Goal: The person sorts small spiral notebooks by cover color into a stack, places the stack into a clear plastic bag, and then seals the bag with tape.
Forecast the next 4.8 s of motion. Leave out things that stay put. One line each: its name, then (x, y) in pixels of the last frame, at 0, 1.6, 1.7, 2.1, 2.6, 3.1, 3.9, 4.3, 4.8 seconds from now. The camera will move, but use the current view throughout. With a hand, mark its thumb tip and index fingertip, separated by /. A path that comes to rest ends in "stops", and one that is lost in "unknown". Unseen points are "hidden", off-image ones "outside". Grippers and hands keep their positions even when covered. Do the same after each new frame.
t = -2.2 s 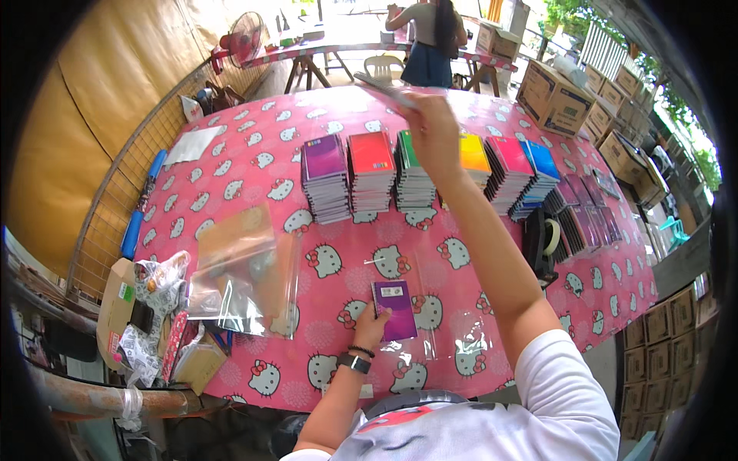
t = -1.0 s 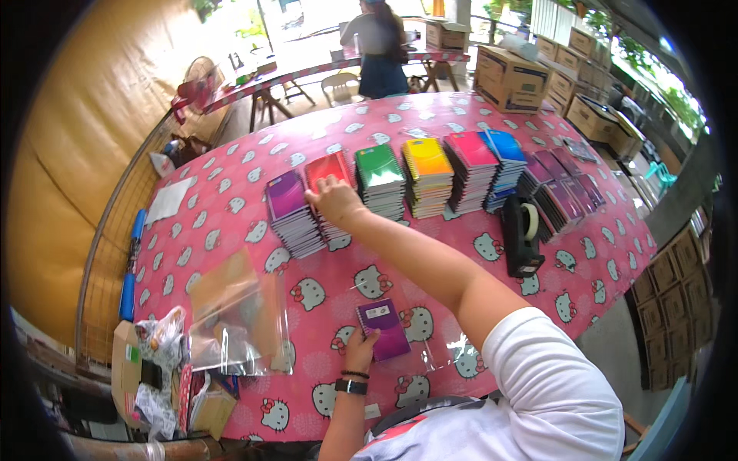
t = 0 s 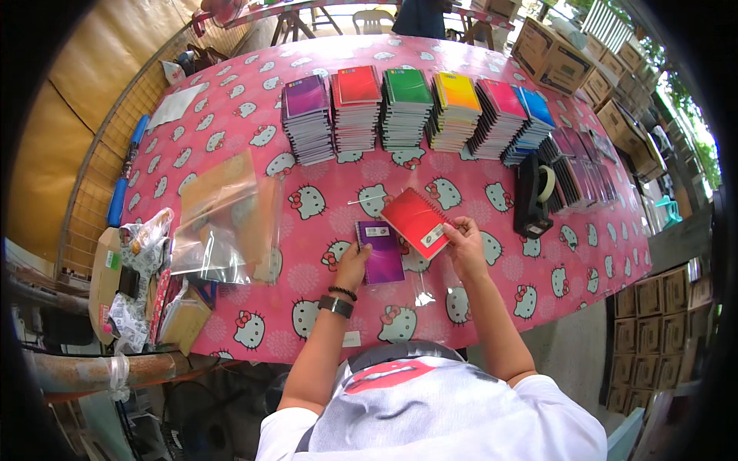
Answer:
purple spiral notebook: (379, 251) (378, 232) (375, 232) (376, 233) (379, 229) (376, 230) (375, 233) (379, 228) hidden
red spiral notebook: (416, 222) (351, 85) (351, 85) (350, 87) (357, 134) (386, 270) (389, 269) (394, 270) (388, 283)
purple spiral notebook: (306, 96) (385, 264) (383, 264) (385, 263) (387, 261) (377, 236) hidden hidden hidden
green spiral notebook: (407, 86) (407, 86) (407, 86) (407, 86) (407, 86) (407, 86) (407, 86) (401, 85) (392, 235)
left hand: (367, 243)/(373, 243) (376, 256)/(372, 247) (376, 255)/(372, 247) (377, 255)/(371, 249) (367, 247)/(374, 244) (378, 252)/(372, 244) (379, 258)/(372, 250) (382, 255)/(374, 248) (360, 242)/(368, 246)
right hand: (446, 222)/(453, 217) (382, 213)/(381, 205) (379, 194)/(378, 186) (354, 86)/(371, 77) (379, 148)/(381, 135) (406, 256)/(401, 244) (404, 112)/(397, 94) (412, 89)/(411, 80) (416, 240)/(417, 234)

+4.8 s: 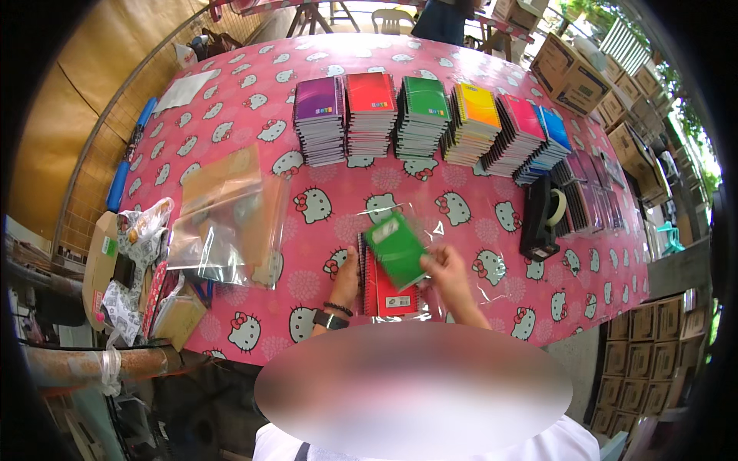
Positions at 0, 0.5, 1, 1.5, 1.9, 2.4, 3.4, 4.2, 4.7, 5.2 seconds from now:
red spiral notebook: (390, 295) (409, 285) (411, 294) (412, 287) hidden hidden hidden hidden hidden hidden
green spiral notebook: (399, 249) (385, 270) (370, 248) (378, 243) (370, 254) hidden hidden hidden hidden hidden
yellow spiral notebook: (477, 105) (477, 102) (391, 273) (387, 280) (393, 278) (405, 291) (399, 313) hidden hidden hidden
pink spiral notebook: (522, 116) (522, 116) (522, 116) (516, 112) (455, 185) (384, 274) (394, 275) hidden hidden hidden
blue spiral notebook: (553, 127) (553, 127) (553, 127) (553, 127) (553, 127) (553, 127) (559, 117) (409, 277) (406, 289) (433, 302)
left hand: (364, 251)/(371, 255) (380, 268)/(368, 255) (376, 266)/(364, 253) (378, 272)/(366, 253) (375, 266)/(361, 251) (381, 276)/(360, 251) (382, 277)/(363, 251) (395, 281)/(370, 242) (392, 286)/(373, 249) (409, 297)/(398, 246)
right hand: (422, 255)/(423, 248) (481, 125)/(481, 110) (404, 238)/(401, 231) (512, 126)/(522, 122) (494, 210)/(490, 199) (507, 170)/(510, 170) (563, 123)/(567, 120) (408, 279)/(426, 248) (426, 305)/(432, 263) (425, 308)/(454, 244)

